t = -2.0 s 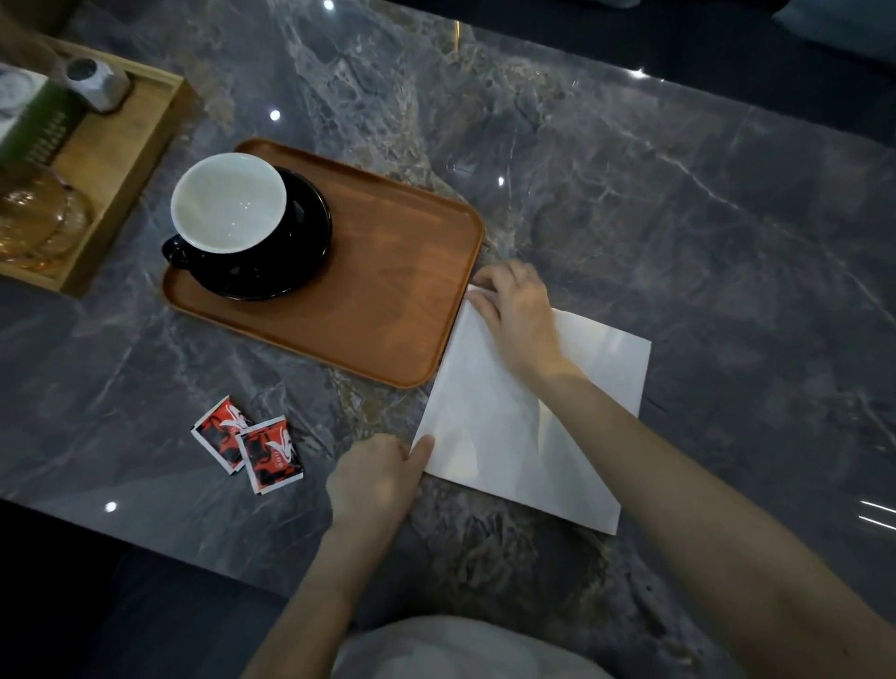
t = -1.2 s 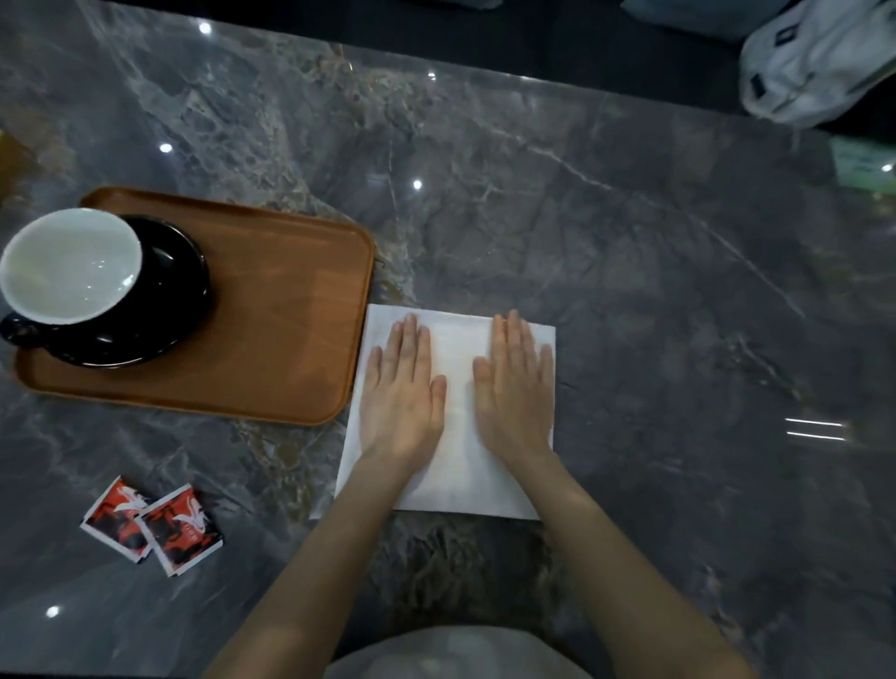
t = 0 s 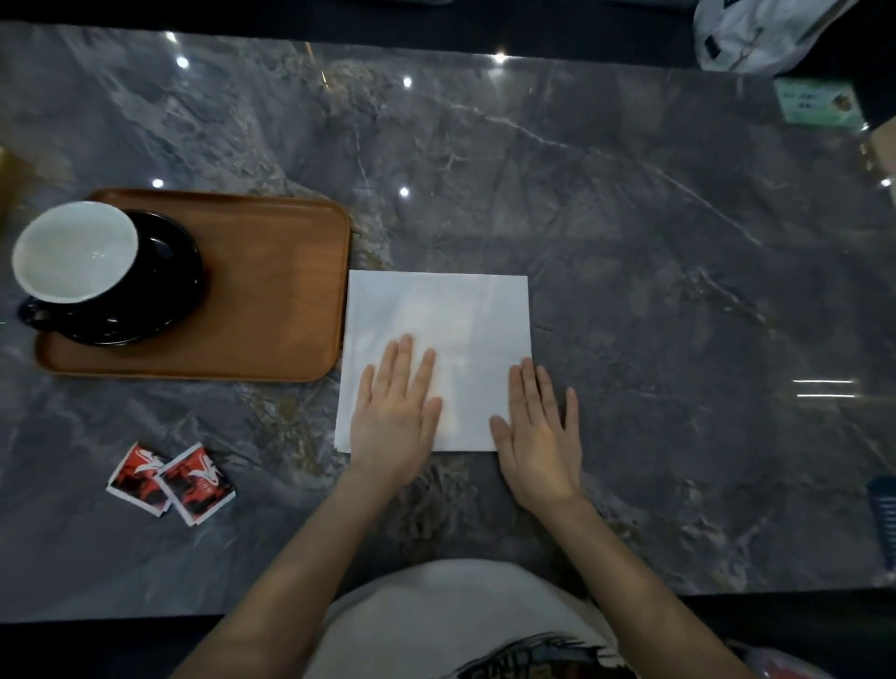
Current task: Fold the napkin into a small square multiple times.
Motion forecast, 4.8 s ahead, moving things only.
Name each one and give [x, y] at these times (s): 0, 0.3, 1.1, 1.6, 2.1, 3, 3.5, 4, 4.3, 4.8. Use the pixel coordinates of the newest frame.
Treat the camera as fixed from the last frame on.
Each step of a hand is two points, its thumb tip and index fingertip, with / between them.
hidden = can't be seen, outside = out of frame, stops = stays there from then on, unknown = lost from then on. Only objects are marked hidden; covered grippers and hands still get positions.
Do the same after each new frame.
white paper napkin: [438, 361] [438, 360] [439, 366] [439, 364] [444, 364] [443, 401] [444, 403] [442, 405] [441, 405] [449, 407]
left hand: [433, 396]/[424, 355] [406, 384]/[390, 354] [390, 287]/[391, 260] [392, 281]/[392, 266] [379, 273]/[379, 265] [363, 438]/[376, 424] [366, 457]/[369, 442] [450, 424]/[442, 364] [382, 404]/[365, 358] [385, 406]/[367, 363]
right hand: [500, 414]/[520, 374] [507, 403]/[517, 371] [515, 286]/[505, 270] [515, 284]/[513, 281] [531, 285]/[523, 278] [542, 467]/[513, 423] [528, 461]/[509, 425] [418, 392]/[428, 346] [487, 405]/[510, 352] [399, 436]/[415, 388]

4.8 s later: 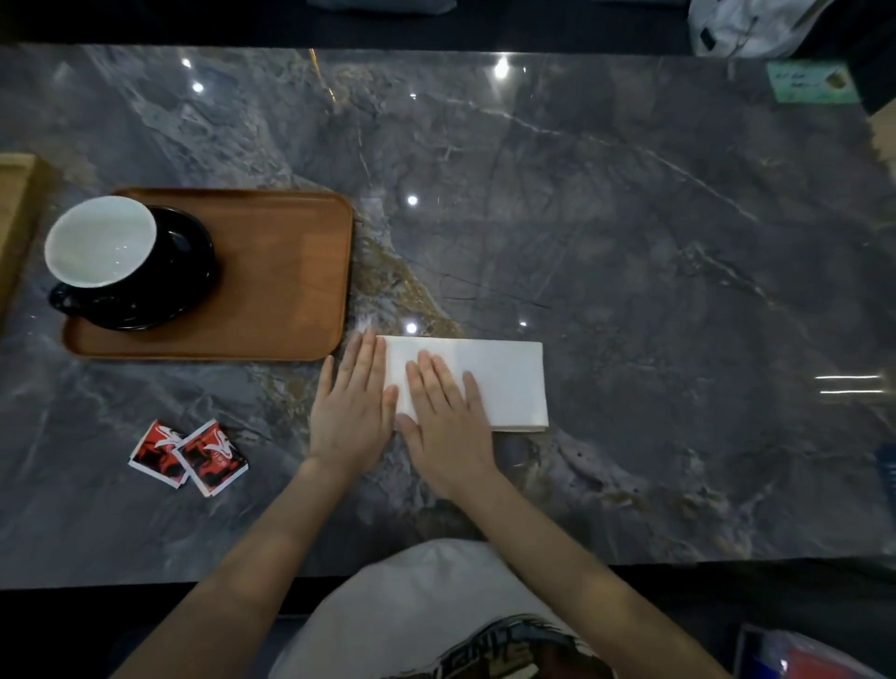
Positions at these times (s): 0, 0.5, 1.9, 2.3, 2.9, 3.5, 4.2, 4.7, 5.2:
white paper napkin: [451, 382] [450, 384] [436, 381] [422, 377] [400, 377] [398, 388] [396, 380] [403, 380] [391, 378]
left hand: [388, 382]/[372, 343] [392, 382]/[374, 342] [494, 411]/[466, 360] [480, 400]/[453, 352] [395, 391]/[397, 402] [365, 407]/[379, 433] [360, 402]/[355, 415] [356, 400]/[354, 418] [354, 407]/[352, 409]
right hand: [402, 409]/[418, 366] [524, 387]/[547, 357] [521, 337]/[514, 324] [503, 318]/[479, 312] [408, 309]/[397, 311] [362, 332]/[363, 333] [408, 349]/[408, 314] [422, 379]/[450, 326] [404, 367]/[422, 333]

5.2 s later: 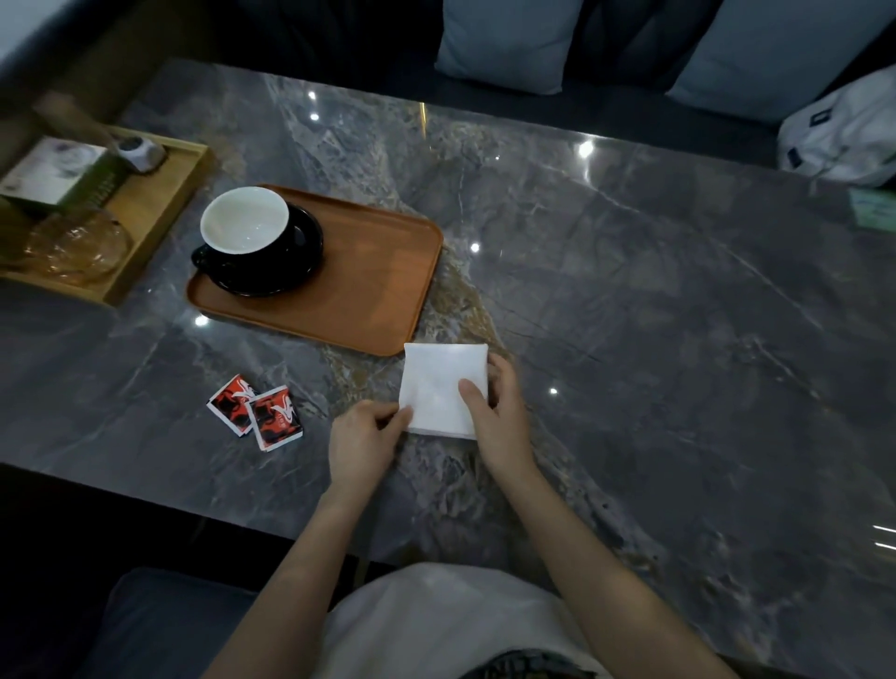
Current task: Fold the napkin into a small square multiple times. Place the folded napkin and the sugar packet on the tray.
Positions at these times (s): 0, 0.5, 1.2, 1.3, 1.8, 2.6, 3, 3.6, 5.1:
white paper napkin: [444, 389] [401, 320] [389, 245] stops
red sugar packet: [234, 403] [234, 403] [234, 403] [234, 403] [234, 403] [234, 403] [230, 404] [243, 404] [356, 304]
red sugar packet: [274, 417] [274, 417] [274, 417] [274, 417] [274, 417] [274, 417] [278, 420] [292, 414] [391, 315]
left hand: [407, 405]/[402, 408] [376, 298]/[386, 313] [366, 215]/[356, 235] [364, 218]/[350, 234] [366, 219]/[353, 228] [266, 322]/[269, 312] [237, 408]/[217, 380] [249, 403]/[245, 388] [367, 293]/[372, 293]
right hand: [461, 379]/[482, 354] [428, 304]/[428, 296] [427, 228]/[429, 242] [423, 226]/[427, 244] [417, 224]/[429, 241] [324, 343]/[329, 326] [271, 419]/[305, 377] [292, 411]/[293, 397] [400, 309]/[392, 298]

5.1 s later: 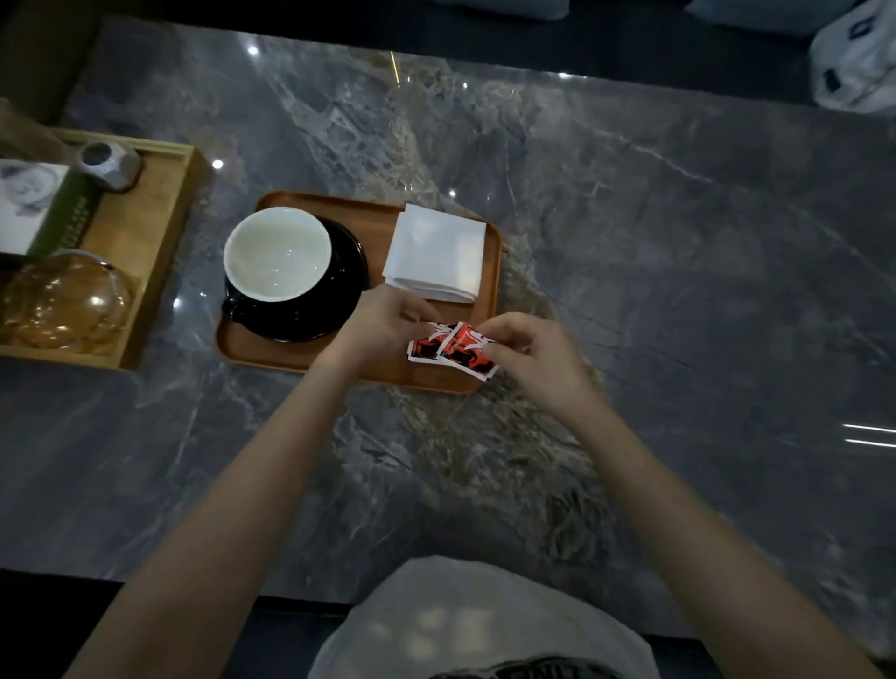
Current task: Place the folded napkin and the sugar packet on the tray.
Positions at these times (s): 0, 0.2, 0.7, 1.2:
red sugar packet: [470, 350] [451, 351] [438, 364] [440, 364]
left hand: [436, 325]/[437, 321] [441, 325]/[444, 318] [417, 323]/[441, 326] [426, 328]/[431, 332]
right hand: [483, 346]/[472, 334] [462, 344]/[449, 332] [448, 356]/[448, 344] [466, 341]/[452, 335]

